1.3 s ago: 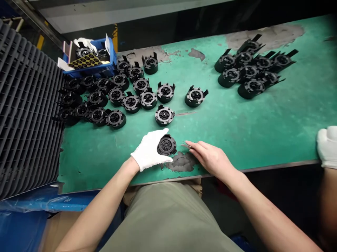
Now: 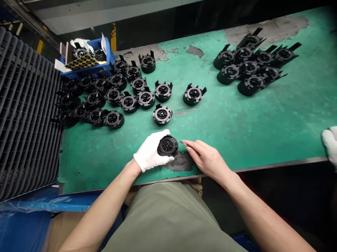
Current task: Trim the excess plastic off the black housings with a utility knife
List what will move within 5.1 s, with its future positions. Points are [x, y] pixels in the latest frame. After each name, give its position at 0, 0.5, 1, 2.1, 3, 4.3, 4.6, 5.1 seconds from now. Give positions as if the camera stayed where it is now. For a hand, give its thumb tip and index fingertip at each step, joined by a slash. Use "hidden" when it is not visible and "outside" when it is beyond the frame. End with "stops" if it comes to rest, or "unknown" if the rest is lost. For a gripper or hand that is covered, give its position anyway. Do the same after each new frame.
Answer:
black round plastic housing: [167, 146] [184, 143] [156, 149] [155, 152] [165, 151] stops
silver utility knife: [186, 144] [208, 145] [193, 147] [175, 150] [184, 148] stops
left hand: [173, 159]/[168, 132] [193, 159]/[177, 127] [156, 159]/[158, 135] [159, 161]/[158, 140] [168, 160]/[168, 139] [168, 160]/[170, 142] stops
right hand: [189, 148]/[183, 142] [201, 145]/[195, 135] [190, 150]/[188, 150] [175, 156]/[170, 153] [180, 157]/[173, 154] [182, 159]/[175, 154] [182, 160]/[178, 159] [180, 157]/[177, 158]

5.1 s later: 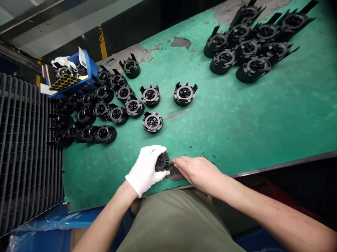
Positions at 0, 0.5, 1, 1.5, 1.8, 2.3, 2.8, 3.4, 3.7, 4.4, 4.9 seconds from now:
black round plastic housing: [162, 161] [162, 162] [161, 162] [160, 164] [156, 162] [161, 160] [159, 171] [158, 170] [160, 170] [151, 163] [150, 164]
silver utility knife: [173, 162] [173, 164] [175, 154] [182, 159] [183, 147] [179, 149] stops
left hand: [167, 170]/[165, 149] [167, 171]/[166, 150] [166, 170]/[165, 149] [165, 168]/[160, 152] [164, 168]/[156, 145] [169, 169]/[160, 146] [172, 187]/[157, 157] [166, 193]/[145, 146] [166, 195]/[147, 144] [164, 196]/[133, 141] [162, 196]/[128, 143]
right hand: [178, 166]/[176, 166] [187, 170]/[177, 169] [184, 160]/[176, 157] [176, 161]/[177, 159] [177, 150]/[174, 143] [172, 170]/[169, 163] [171, 185]/[178, 172] [168, 182]/[174, 182] [171, 179]/[173, 178] [170, 170]/[174, 160] [168, 171]/[173, 160]

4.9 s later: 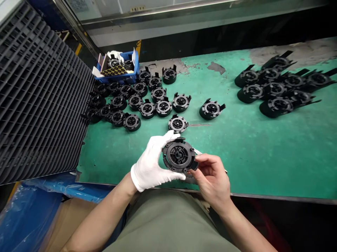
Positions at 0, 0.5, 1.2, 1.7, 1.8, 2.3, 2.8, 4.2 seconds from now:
black round plastic housing: [179, 155] [177, 156] [167, 153] [176, 154] [176, 154] [176, 155] [176, 154] [173, 156]
silver utility knife: [199, 153] [199, 153] [202, 155] [200, 158] [198, 157] [193, 155] [192, 155] [194, 158]
left hand: [187, 183]/[173, 131] [186, 185]/[173, 133] [169, 167]/[168, 138] [179, 171]/[177, 140] [181, 169]/[178, 142] [181, 166]/[179, 145] [181, 166]/[179, 146] [179, 174]/[171, 142]
right hand: [190, 167]/[196, 160] [189, 168]/[194, 161] [201, 159]/[203, 155] [205, 164]/[199, 157] [203, 163]/[196, 155] [203, 159]/[193, 150] [207, 159]/[194, 151] [196, 162]/[190, 155]

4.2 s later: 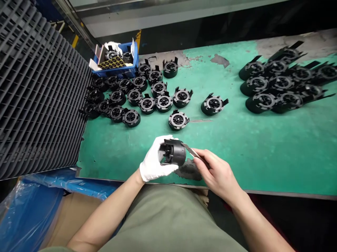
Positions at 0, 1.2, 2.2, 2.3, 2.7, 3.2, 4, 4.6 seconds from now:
black round plastic housing: [174, 153] [173, 152] [174, 152] [174, 152] [174, 152] [173, 153] [142, 154] [57, 210]
silver utility knife: [195, 154] [184, 146] [182, 151] [182, 151] [182, 162] [185, 151] hidden hidden
left hand: [179, 171]/[171, 138] [172, 156]/[172, 146] [169, 155]/[172, 140] [168, 155]/[172, 140] [167, 154]/[172, 141] [169, 155]/[172, 140] [142, 161]/[139, 142] [48, 209]/[54, 207]
right hand: [196, 159]/[190, 151] [185, 152]/[180, 142] [201, 158]/[182, 148] [202, 159]/[181, 149] [202, 165]/[182, 157] [194, 156]/[185, 147] unknown

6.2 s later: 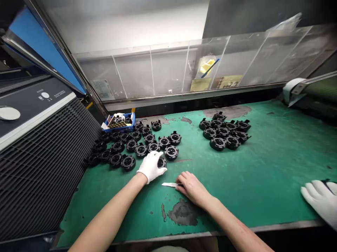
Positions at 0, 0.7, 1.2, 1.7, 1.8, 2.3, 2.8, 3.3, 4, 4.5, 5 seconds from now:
silver utility knife: [175, 185] [176, 192] [171, 195] [168, 195] [168, 194] [168, 198] [168, 197] stops
black round plastic housing: [161, 162] [159, 196] [165, 198] [165, 199] [165, 199] stops
left hand: [165, 169]/[163, 153] [163, 215]/[157, 179] [170, 218]/[161, 180] [170, 218]/[161, 182] [169, 216]/[162, 182] [169, 215]/[162, 182] [169, 214]/[163, 182] [166, 214]/[162, 179] [170, 213]/[165, 188] [171, 211]/[165, 191] [171, 211]/[165, 188]
right hand: [176, 185]/[178, 184] [180, 198]/[176, 191] [177, 200]/[175, 195] [174, 198]/[174, 195] [175, 197]/[174, 195] [174, 200]/[175, 200] [175, 198]/[175, 200] [177, 196]/[174, 195] [180, 201]/[175, 197] [179, 202]/[172, 199] [180, 198]/[174, 196]

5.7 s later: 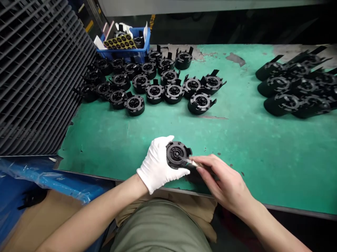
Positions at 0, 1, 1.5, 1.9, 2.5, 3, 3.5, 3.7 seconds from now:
silver utility knife: [194, 163] [186, 150] [186, 151] [187, 152] [187, 150] [186, 156] [186, 155] [186, 152]
left hand: [185, 172]/[172, 135] [166, 162]/[178, 136] [178, 175]/[179, 138] [178, 173]/[180, 138] [177, 172]/[179, 136] stops
right hand: [200, 167]/[193, 159] [191, 150]/[188, 148] [194, 150]/[186, 149] [194, 153]/[188, 149] [195, 154]/[190, 150] [197, 158]/[187, 158] [195, 155]/[187, 155] [196, 154]/[188, 154]

